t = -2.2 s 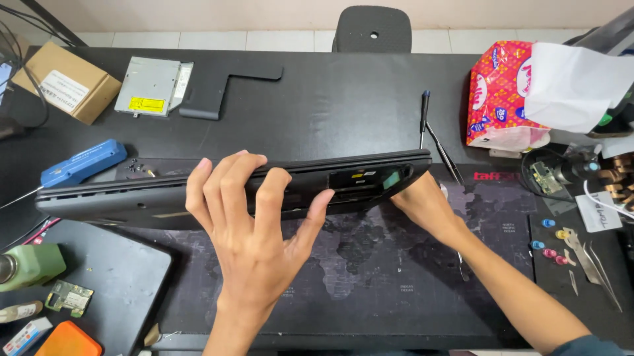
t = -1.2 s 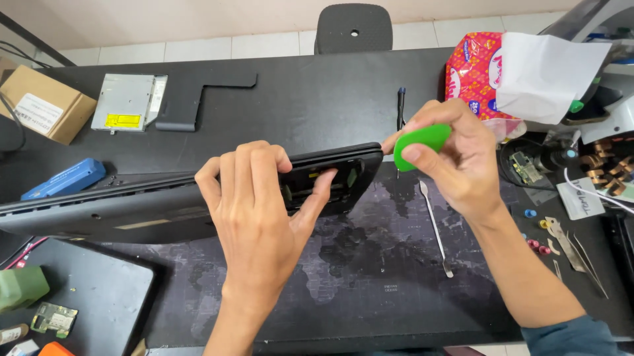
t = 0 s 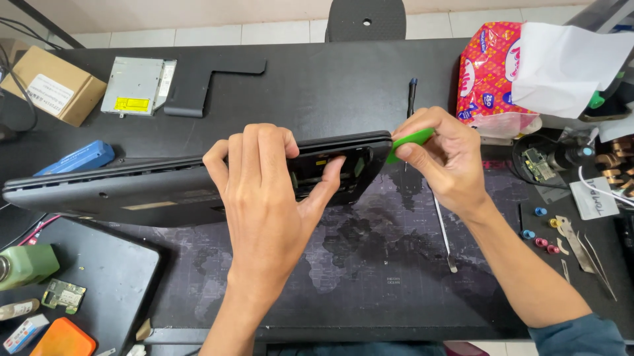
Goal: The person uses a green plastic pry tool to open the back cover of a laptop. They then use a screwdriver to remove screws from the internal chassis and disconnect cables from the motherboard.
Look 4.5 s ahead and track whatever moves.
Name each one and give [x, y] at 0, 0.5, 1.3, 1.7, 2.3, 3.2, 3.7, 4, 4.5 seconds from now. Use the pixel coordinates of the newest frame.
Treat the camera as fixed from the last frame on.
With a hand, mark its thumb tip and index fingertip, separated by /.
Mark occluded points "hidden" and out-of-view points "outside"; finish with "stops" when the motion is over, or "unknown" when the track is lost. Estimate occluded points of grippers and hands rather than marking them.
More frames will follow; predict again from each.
laptop body: [193, 170] [205, 174] [157, 202] [140, 213] [101, 211] [230, 185] [277, 234] [285, 245] [253, 244]
black laptop back cover: [198, 198] [203, 199] [199, 197] [199, 197] [199, 188] [272, 150] [300, 215] [313, 226] [286, 226]
green plastic pry tool: [409, 142] [390, 169] [383, 184] [382, 188] [386, 190] [389, 200] stops
left hand: [337, 159]/[295, 149] [334, 161]/[293, 146] [335, 156]/[293, 142] [335, 153]/[293, 140] [320, 168]/[266, 128] [179, 183]/[170, 186] [277, 130]/[260, 108] [342, 108]/[317, 105] [353, 115]/[327, 104]
right hand: [398, 149]/[403, 142] [381, 175]/[385, 173] [373, 188]/[378, 187] [373, 194]/[371, 186] [349, 202]/[366, 130] [357, 106]/[350, 91] [374, 297]/[364, 281] [333, 335]/[324, 312] [273, 333]/[264, 330]

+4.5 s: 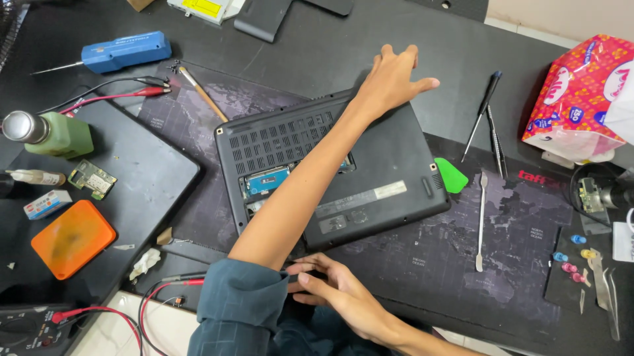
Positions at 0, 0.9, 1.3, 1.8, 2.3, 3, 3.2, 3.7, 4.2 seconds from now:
laptop body: [335, 178] [321, 172] stops
black laptop back cover: [337, 178] [322, 171] [324, 172] [332, 171] [333, 169] [334, 167] [326, 162] [343, 80] [337, 152]
left hand: [438, 87]/[410, 68] [249, 180]/[229, 149] [236, 188]/[212, 173] [238, 185]/[214, 172] [235, 186]/[212, 173] [231, 182]/[207, 174] [220, 171]/[197, 161] [185, 114]/[128, 56] [254, 154]/[225, 129]
right hand: [305, 274]/[291, 270] [406, 130]/[416, 119] [408, 131]/[411, 136] [422, 130]/[424, 130] [427, 134]/[427, 124] [437, 134]/[435, 114] [440, 136]/[427, 114] [513, 86]/[523, 87] [428, 125]/[434, 126]

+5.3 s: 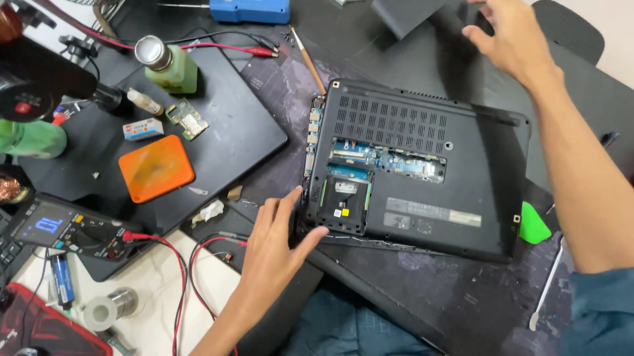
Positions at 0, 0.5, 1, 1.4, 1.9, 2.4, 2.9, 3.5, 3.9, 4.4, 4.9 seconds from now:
black L-shaped access panel: [416, 10] [364, 158] [363, 171] [362, 172] [365, 172] [363, 171] [359, 172] [353, 177] [348, 173] [349, 176] [359, 172]
left hand: [321, 228]/[296, 187] [319, 230]/[298, 193] [318, 236]/[328, 210] [326, 235]/[340, 218] [326, 241]/[343, 217] stops
right hand: [467, 33]/[477, 7] [423, 177]/[408, 154] [422, 187]/[401, 165] [422, 187]/[400, 165] [416, 187]/[399, 166] [416, 187]/[396, 167] [367, 185]/[357, 155] [342, 191]/[335, 168] [345, 189]/[348, 149] [350, 194]/[357, 154] [377, 193]/[384, 160]

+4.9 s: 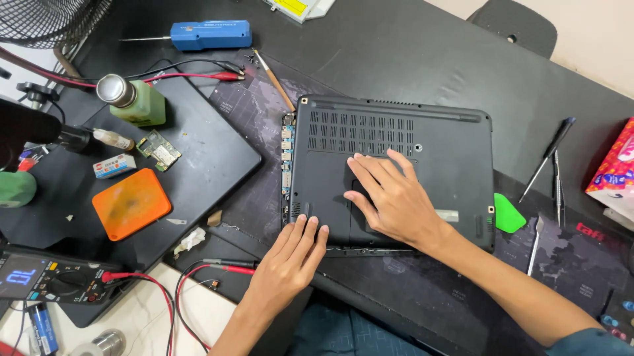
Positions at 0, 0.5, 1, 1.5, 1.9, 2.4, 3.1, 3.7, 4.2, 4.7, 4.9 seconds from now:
black laptop back cover: [392, 174] [392, 174] [392, 174] [392, 174] [392, 174] [392, 174] [392, 174] [392, 174] [402, 173] outside [559, 71]
black L-shaped access panel: [329, 178] [331, 177] [330, 177] [330, 178] [332, 178] [332, 178] [332, 178] [332, 178] [326, 169] [504, 59] hidden
left hand: [309, 253]/[320, 227] [308, 254]/[322, 225] [305, 252]/[322, 222] [308, 253]/[324, 222] [305, 251]/[326, 223] [305, 253]/[326, 224] [303, 250]/[325, 223] [306, 248]/[325, 228] [301, 248]/[324, 226] [434, 252]/[441, 192] [602, 235]/[552, 108]
right hand: [349, 196]/[352, 163] [367, 211]/[353, 186] [359, 216]/[355, 181] [355, 212]/[354, 180] [364, 209]/[384, 165] [370, 219]/[380, 179] [374, 218]/[383, 179] [442, 200]/[460, 164] [511, 181]/[498, 175] outside [513, 205]/[533, 190]

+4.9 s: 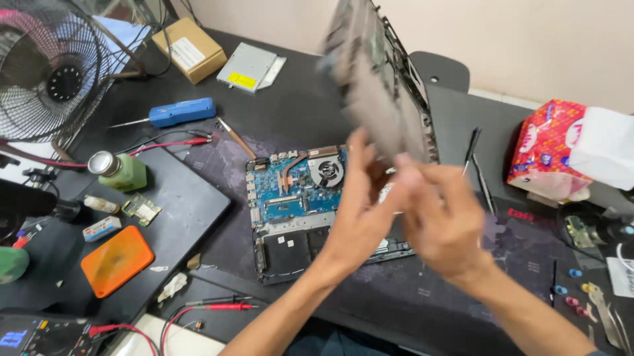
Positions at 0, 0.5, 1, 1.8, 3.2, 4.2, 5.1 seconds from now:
black laptop back cover: [381, 89] [368, 111] [397, 115] [391, 122] [395, 118] [370, 122] [382, 129]
silver optical drive: [251, 67] [251, 67] [251, 67] [256, 67] [259, 101] [273, 122] [274, 121]
left hand: [429, 185]/[391, 113] [283, 118]/[295, 113] [288, 70]/[274, 66] [286, 70]/[245, 34] [244, 131]/[242, 104] [241, 119]/[245, 115] [255, 116]/[252, 114]
right hand: [403, 187]/[405, 171] [451, 96]/[486, 62] [467, 109]/[464, 104] [458, 115]/[455, 111] [462, 110]/[465, 111] [443, 107]/[440, 98] [452, 113]/[454, 117]

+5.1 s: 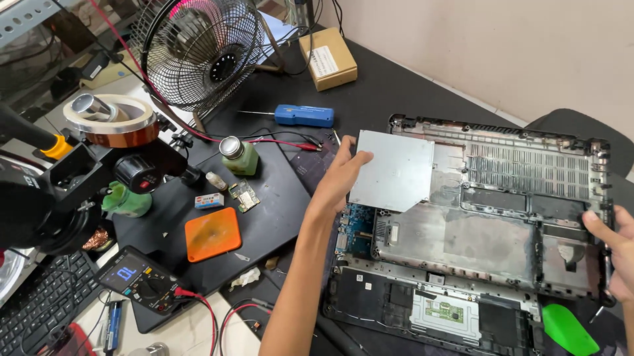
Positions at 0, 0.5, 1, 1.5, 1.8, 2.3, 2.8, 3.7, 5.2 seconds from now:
laptop body: [431, 277] [431, 277] [431, 277] [431, 277] [431, 277] [431, 277] [423, 257] [423, 292] [418, 291]
black laptop back cover: [492, 205] [488, 201] [469, 198] [463, 148] [438, 127] [429, 125] [436, 131] stops
silver optical drive: [393, 170] [405, 174] [406, 174] [411, 120] [393, 103] [388, 103] [402, 113] stops
black screwdriver with blue cap: outside outside outside outside outside outside outside outside [569, 199]
left hand: [370, 154]/[366, 150] [380, 160]/[382, 146] [382, 155]/[381, 147] [384, 127]/[382, 129] [369, 108]/[358, 97] [368, 118]/[357, 96] [427, 200]/[421, 188] [460, 243]/[459, 234] [468, 255]/[474, 244]
right hand: [588, 216]/[587, 220] [584, 215]/[584, 220] [563, 210]/[558, 197] [548, 173]/[555, 162] [507, 155]/[515, 143] [497, 155]/[506, 148] [621, 254]/[632, 247] [587, 241]/outside [527, 228]/[577, 227]

